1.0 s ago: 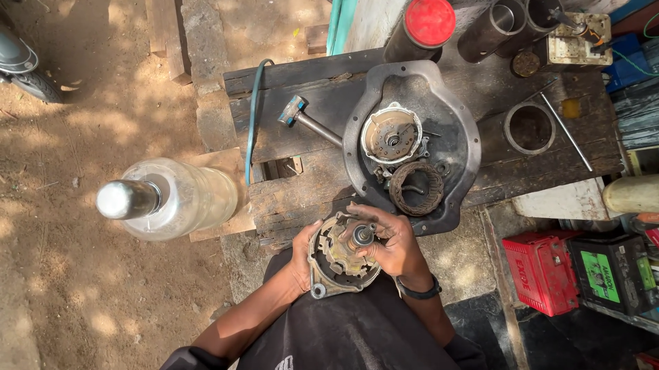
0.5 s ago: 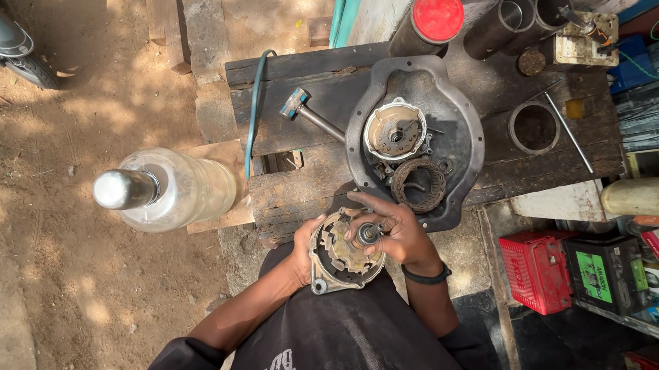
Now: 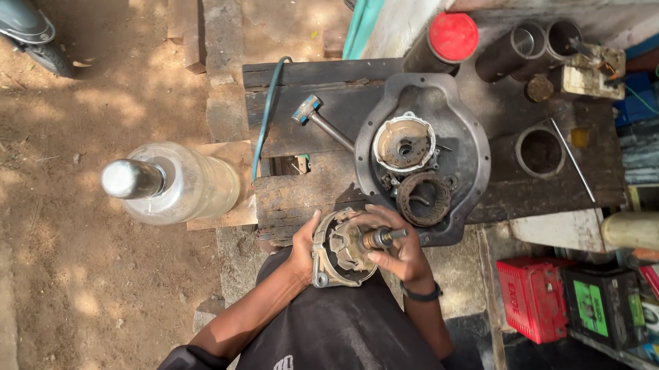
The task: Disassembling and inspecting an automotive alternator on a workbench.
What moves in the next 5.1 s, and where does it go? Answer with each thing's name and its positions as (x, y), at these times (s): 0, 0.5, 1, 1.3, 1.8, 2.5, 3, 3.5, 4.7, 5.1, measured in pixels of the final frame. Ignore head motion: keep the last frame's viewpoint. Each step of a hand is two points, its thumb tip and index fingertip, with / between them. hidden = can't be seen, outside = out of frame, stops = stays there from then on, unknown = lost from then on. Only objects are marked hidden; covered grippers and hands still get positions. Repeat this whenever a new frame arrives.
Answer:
alternator rotor with front housing and pulley: (348, 247) (358, 245) (369, 250) (380, 250) (389, 260) (416, 247) (462, 242) (507, 251) (555, 292) (532, 288)
left hand: (316, 209)/(351, 217) (344, 219)/(344, 223) (370, 262)/(334, 234) (369, 272)/(344, 211) (394, 295)/(397, 258) (407, 279)/(370, 234) (443, 279)/(394, 211) (464, 295)/(454, 208) (559, 303)/(535, 261) (541, 276)/(520, 266)
right hand: (370, 254)/(368, 206) (370, 257)/(394, 212) (395, 242)/(379, 222) (399, 244)/(384, 219) (404, 260)/(401, 219) (436, 265)/(500, 181) (492, 273)/(575, 180) (524, 286)/(642, 192) (544, 285)/(576, 217) (531, 258)/(530, 230)

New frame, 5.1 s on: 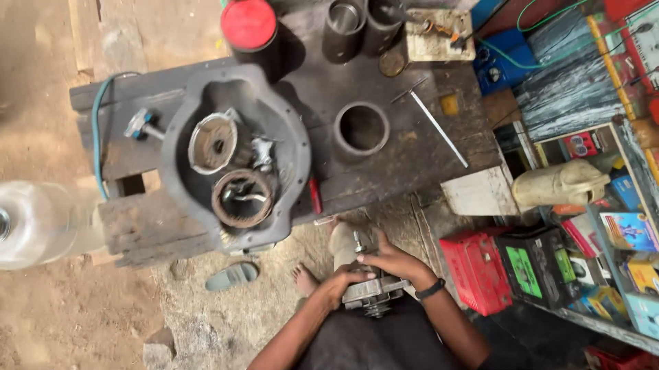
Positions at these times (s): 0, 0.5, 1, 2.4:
alternator rotor with front housing and pulley: (371, 286) (413, 173) (412, 107) (402, 123)
orange-handled soldering iron: (431, 27) (431, 27) (431, 27) outside
left hand: (372, 273)/(370, 262) (393, 167)/(407, 169) (391, 112)/(405, 106) (423, 136)/(389, 137)
right hand: (361, 256)/(376, 223) (437, 168)/(435, 149) (420, 108)/(419, 90) outside

